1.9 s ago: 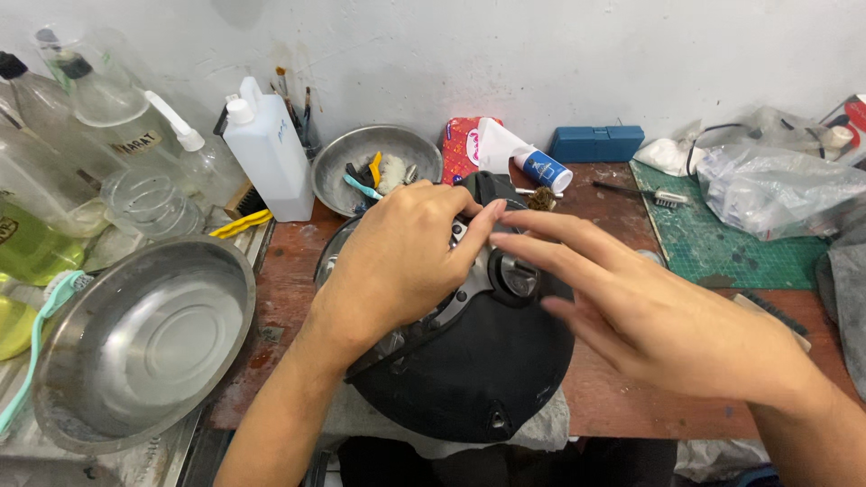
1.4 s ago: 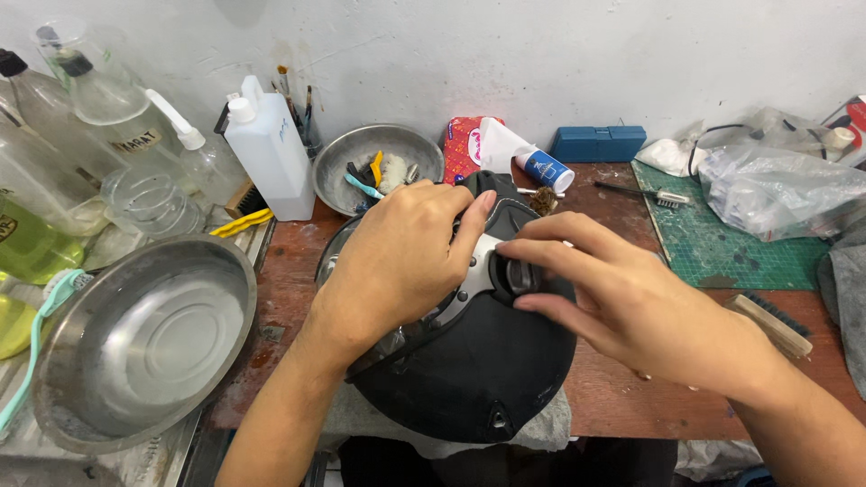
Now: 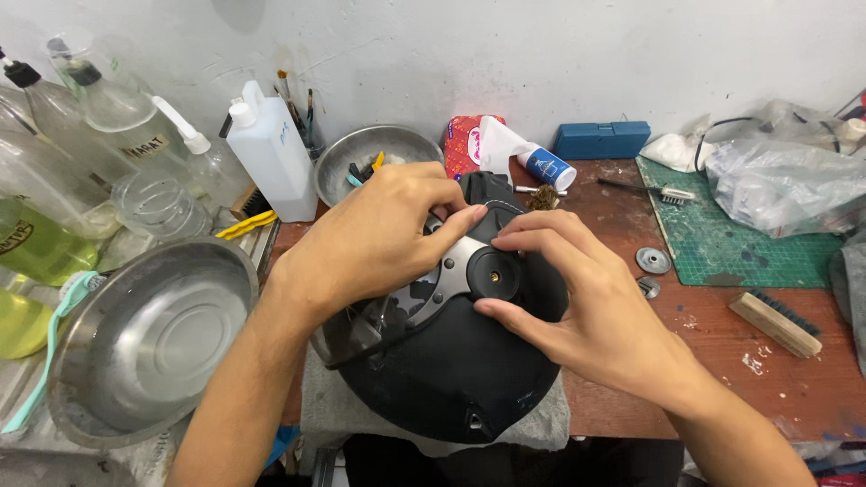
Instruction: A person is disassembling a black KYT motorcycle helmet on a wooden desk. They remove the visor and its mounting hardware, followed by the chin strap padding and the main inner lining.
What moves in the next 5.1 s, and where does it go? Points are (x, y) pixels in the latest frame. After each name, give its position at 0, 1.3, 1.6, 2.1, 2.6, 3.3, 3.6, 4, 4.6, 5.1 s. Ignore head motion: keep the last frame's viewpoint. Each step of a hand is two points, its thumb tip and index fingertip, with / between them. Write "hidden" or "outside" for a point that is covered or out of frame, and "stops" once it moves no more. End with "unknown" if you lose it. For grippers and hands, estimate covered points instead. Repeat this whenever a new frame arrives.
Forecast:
clear visor with black trim: (365, 319) (381, 335) (377, 336) (379, 337) (381, 339) (372, 340) (376, 345) (373, 340) (382, 331) (382, 333)
round visor pivot cover: (494, 276) (499, 253) (497, 256) (496, 258) (491, 256) (488, 256) (508, 259) (540, 245) (662, 259) (643, 263)
left hand: (483, 218)/(446, 243) (485, 198)/(460, 221) (474, 195)/(448, 229) (478, 197)/(454, 218) (475, 198)/(452, 221) (467, 197)/(443, 224) (481, 207)/(453, 231) (467, 201)/(437, 238) (480, 202)/(452, 229) (480, 202)/(452, 229)
right hand: (486, 314)/(498, 253) (500, 291)/(491, 243) (507, 304)/(479, 235) (507, 300)/(470, 230) (522, 304)/(469, 234) (519, 296)/(473, 239) (537, 253)/(513, 249) (557, 259)/(518, 228) (647, 278)/(670, 294) (647, 262)/(649, 265)

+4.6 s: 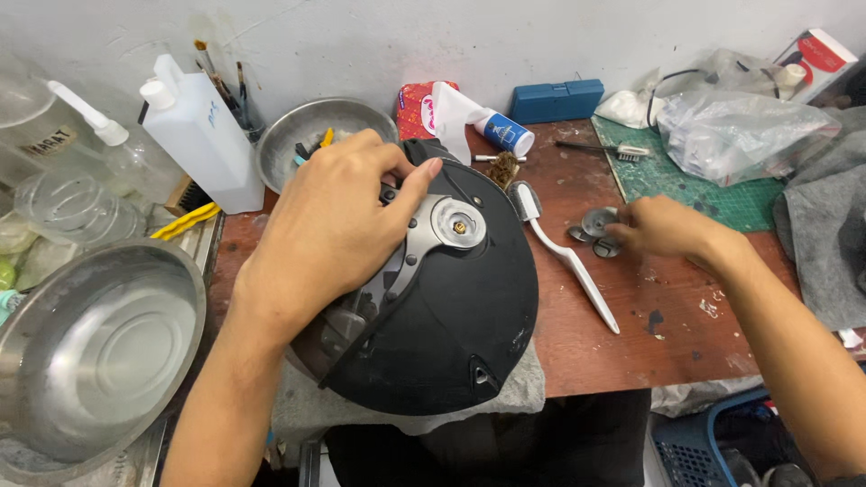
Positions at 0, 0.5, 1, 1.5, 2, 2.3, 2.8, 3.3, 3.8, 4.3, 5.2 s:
small gray visor screw cap: (578, 234) (578, 234) (583, 236) (559, 182) (559, 177) (555, 180) (556, 180) (556, 177) (560, 183) stops
round visor pivot cover: (622, 216) (606, 222) (590, 238) (561, 186) stops
small gray visor screw cap: (606, 248) (606, 248) (606, 248) (606, 248) (606, 248) (606, 248) (606, 248) (606, 248) (606, 248) (606, 248) (617, 214)
right hand: (609, 236)/(631, 250) (608, 221)/(610, 224) (585, 259)/(569, 238) (565, 180)/(564, 177) (582, 192)/(578, 175) (565, 188)/(555, 175) (566, 173)/(564, 176) (566, 169)/(560, 171) (564, 178)/(563, 179) (574, 196)/(574, 184) (628, 215)/(619, 212)

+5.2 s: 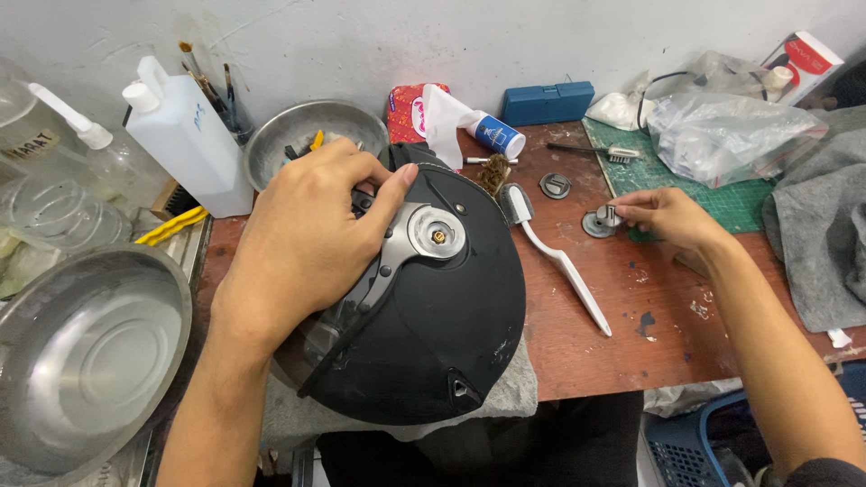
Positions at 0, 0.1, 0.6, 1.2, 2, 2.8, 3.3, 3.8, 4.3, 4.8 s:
black KYT motorcycle helmet: (406, 300) (406, 298) (406, 298) (404, 299) (425, 287) (448, 277) (454, 278) stops
clear visor with black trim: (319, 334) (325, 325) (321, 334) (295, 363) (200, 310) (116, 304) (129, 165) (259, 158) (277, 143) (287, 136)
left hand: (408, 178)/(387, 210) (409, 176)/(388, 211) (410, 177)/(386, 209) (407, 179)/(385, 210) (250, 156)/(247, 210) (195, 98)/(127, 172) (280, 60)/(195, 97) (287, 82)/(257, 142) (316, 70)/(324, 99) (312, 198)/(349, 181)
right hand: (619, 216)/(610, 213) (615, 216)/(605, 214) (605, 218)/(602, 216) (519, 264)/(527, 198) (528, 312)/(516, 211) (562, 299)/(548, 206) (574, 303)/(557, 210) (575, 301)/(558, 209) stops

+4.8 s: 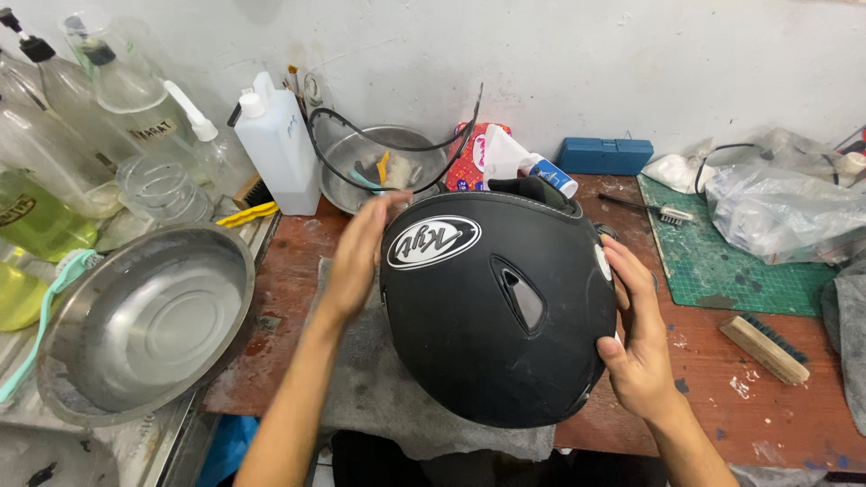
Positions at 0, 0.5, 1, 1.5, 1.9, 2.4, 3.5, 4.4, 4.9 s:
black KYT motorcycle helmet: (498, 304) (479, 320) (451, 322) (450, 290) (434, 298) (486, 342) (492, 348) (470, 361) (475, 358)
dark helmet cheek pad: hidden hidden hidden (492, 272) (503, 301) (520, 246) (506, 281) (487, 334) (519, 329)
left hand: (382, 213)/(414, 203) (341, 238)/(390, 227) (308, 251)/(364, 254) (331, 233)/(357, 186) (339, 255)/(370, 193) (408, 334)/(452, 260) (433, 383)/(468, 303) (444, 359)/(470, 292) (474, 347)/(510, 325)
right hand: (612, 342)/(606, 258) (599, 392)/(593, 274) (585, 353)/(557, 318) (553, 393)/(579, 312) (515, 403)/(563, 331) (672, 322)/(669, 295) (555, 320)/(551, 297) (538, 387)/(519, 368) (574, 343)/(548, 301)

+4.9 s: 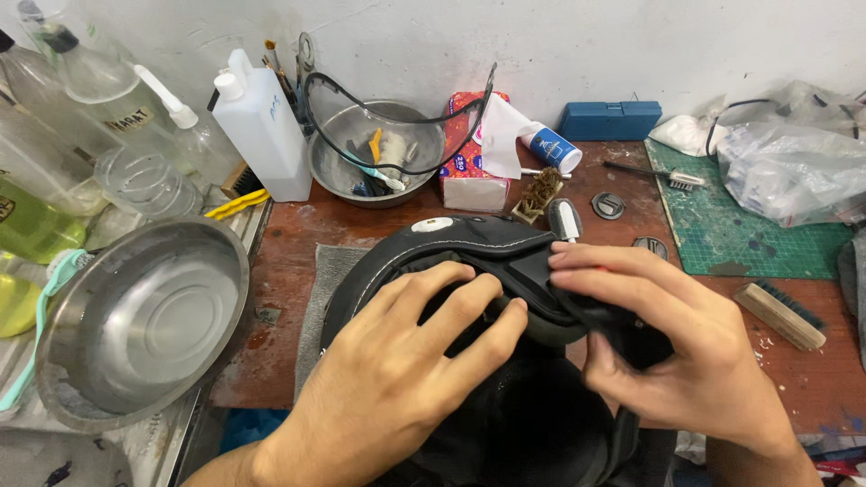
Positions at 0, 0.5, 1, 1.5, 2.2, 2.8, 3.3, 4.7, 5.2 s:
black KYT motorcycle helmet: (480, 352) (473, 354) (435, 348) (433, 340) (439, 327) (439, 326) (437, 320) (430, 332) (425, 323)
dark helmet cheek pad: (528, 318) (523, 287) (485, 277) (491, 271) (495, 253) (497, 253) (488, 248) (484, 267) (479, 269)
left hand: (479, 342)/(518, 315) (497, 301)/(491, 263) (550, 318)/(555, 329) (534, 306)/(547, 309) (530, 287)/(541, 296) (536, 289)/(556, 278) (521, 280)/(515, 305) (513, 276)/(526, 247) (474, 230)/(491, 226)
right hand: (587, 329)/(558, 286) (575, 300)/(566, 249) (552, 314)/(539, 273) (558, 298)/(547, 267) (542, 290)/(535, 254) (561, 278)/(545, 251) (542, 284)/(527, 246) (544, 245)/(544, 228) (489, 244)/(502, 202)

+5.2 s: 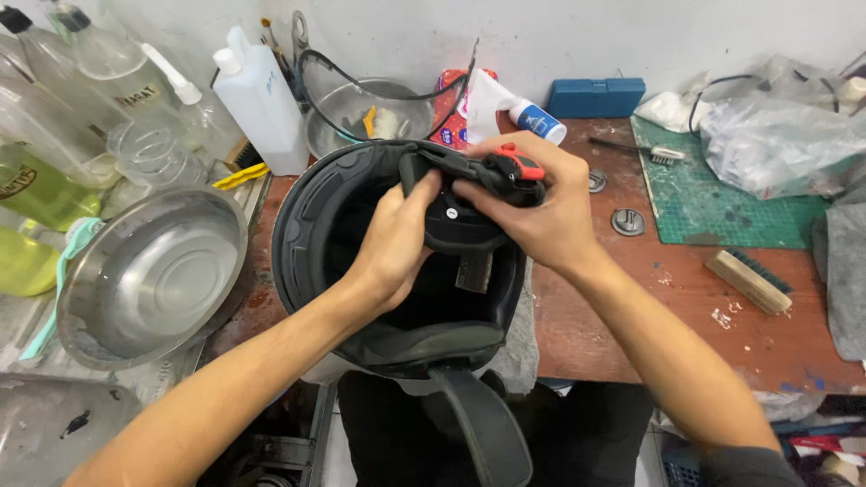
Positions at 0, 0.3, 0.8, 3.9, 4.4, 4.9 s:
small gray visor screw cap: (628, 221) (628, 221) (628, 221) (636, 222) (587, 157) hidden
round visor pivot cover: (628, 222) (628, 222) (628, 222) (635, 226) (587, 160) hidden
dark helmet cheek pad: (451, 216) (453, 223) (470, 242) hidden hidden hidden
left hand: (444, 178)/(463, 180) (443, 207)/(456, 181) (473, 238)/(451, 201) unknown
right hand: (454, 189)/(463, 148) (474, 150)/(484, 159) (474, 194)/(483, 163) (630, 241)/(617, 214) (555, 187)/(564, 167) (328, 152)/(322, 144)

